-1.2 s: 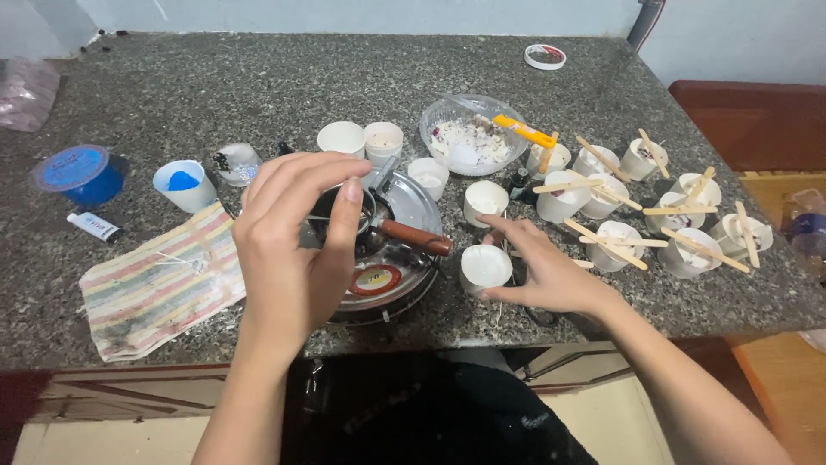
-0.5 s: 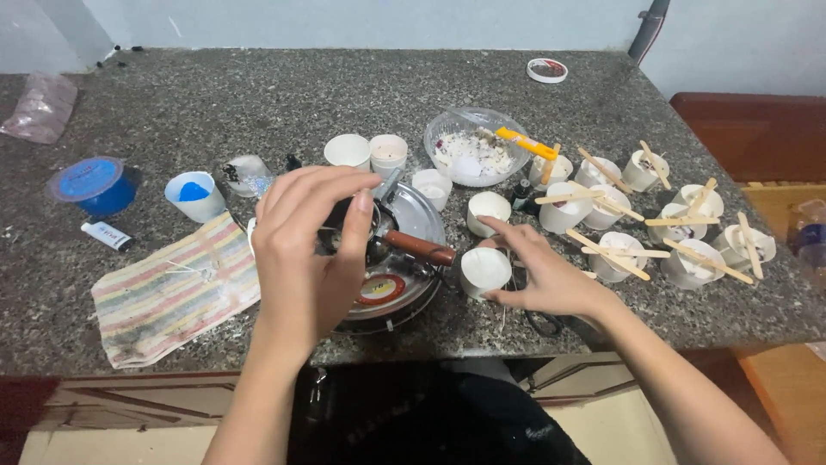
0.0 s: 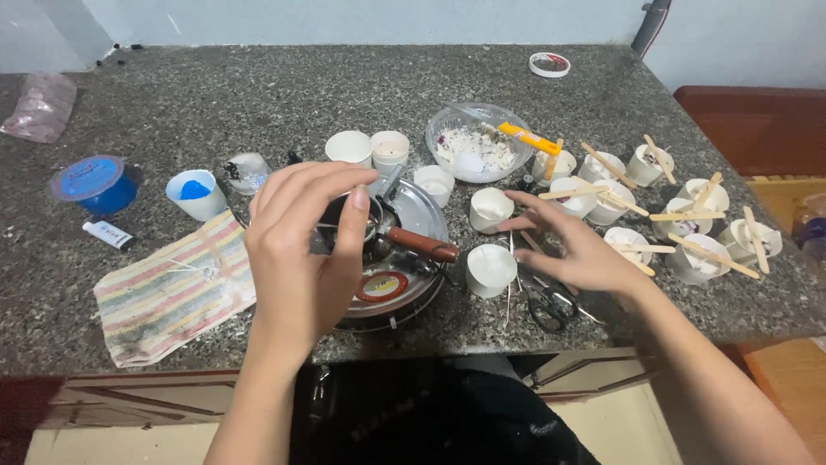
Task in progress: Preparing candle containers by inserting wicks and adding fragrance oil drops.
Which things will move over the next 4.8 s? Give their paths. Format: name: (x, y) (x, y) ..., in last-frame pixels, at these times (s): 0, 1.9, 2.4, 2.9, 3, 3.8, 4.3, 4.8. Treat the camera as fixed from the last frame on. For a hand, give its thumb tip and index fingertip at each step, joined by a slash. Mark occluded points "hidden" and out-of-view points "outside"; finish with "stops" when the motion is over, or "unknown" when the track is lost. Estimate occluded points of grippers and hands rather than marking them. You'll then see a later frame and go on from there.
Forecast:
left hand: (358, 193)/(374, 181) (398, 353)/(431, 360) (673, 372)/(693, 308) (512, 230)/(565, 213) (453, 209)/(463, 183) (501, 240)/(506, 218) (270, 147)/(282, 145) (286, 146)/(290, 137)
right hand: (518, 258)/(503, 194) (541, 327)/(541, 311) (590, 320)/(615, 284) (737, 274)/(679, 224) (657, 189)/(652, 156) (543, 184)/(535, 175) (486, 169)/(477, 165) (504, 184)/(490, 169)

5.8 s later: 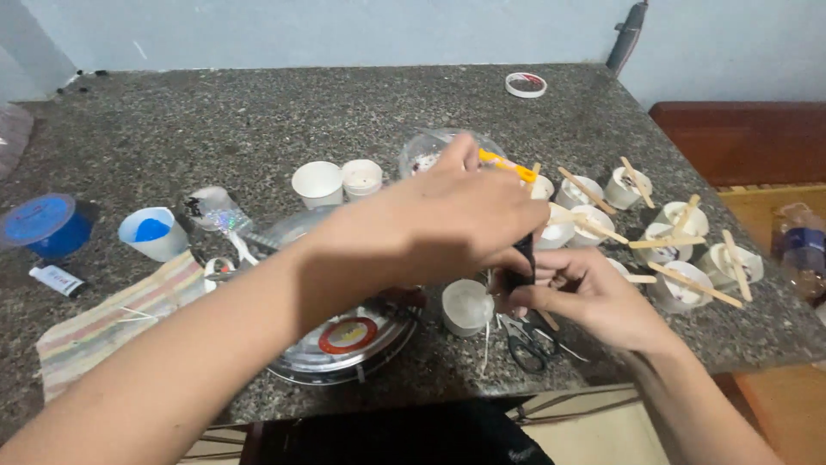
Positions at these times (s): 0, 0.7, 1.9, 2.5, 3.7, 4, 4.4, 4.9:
amber glass fragrance oil bottle: (518, 278) (508, 291) (499, 289) (501, 281) (538, 272) stops
black dropper cap: (523, 245) hidden (500, 268) (498, 242) (472, 266) stops
left hand: (526, 263)/(497, 254) (539, 279)/(474, 265) (518, 257)/(494, 260) (510, 233)/(498, 236) (479, 258)/(464, 259) (478, 260)/(464, 259) (480, 256)/(468, 254) (478, 252)/(469, 252)
right hand: (505, 299)/(494, 300) (500, 317)/(505, 323) (484, 306)/(478, 291) (488, 304)/(479, 287) (527, 296)/(522, 266) stops

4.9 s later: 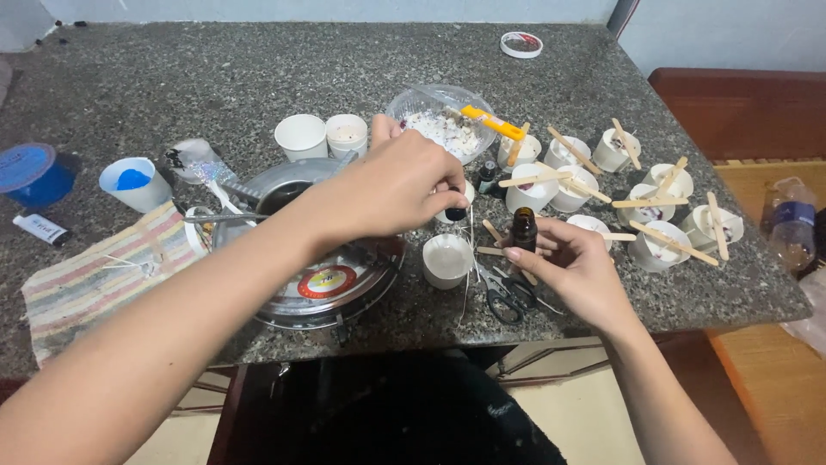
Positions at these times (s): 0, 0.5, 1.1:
amber glass fragrance oil bottle: (523, 231) (502, 240) (496, 241)
black dropper cap: (454, 212) (488, 166) (488, 188)
left hand: (459, 201)/(450, 202) (496, 148)/(495, 158) (500, 174)/(487, 186)
right hand: (511, 253)/(507, 222) (485, 262)/(481, 247) (479, 264)/(475, 250)

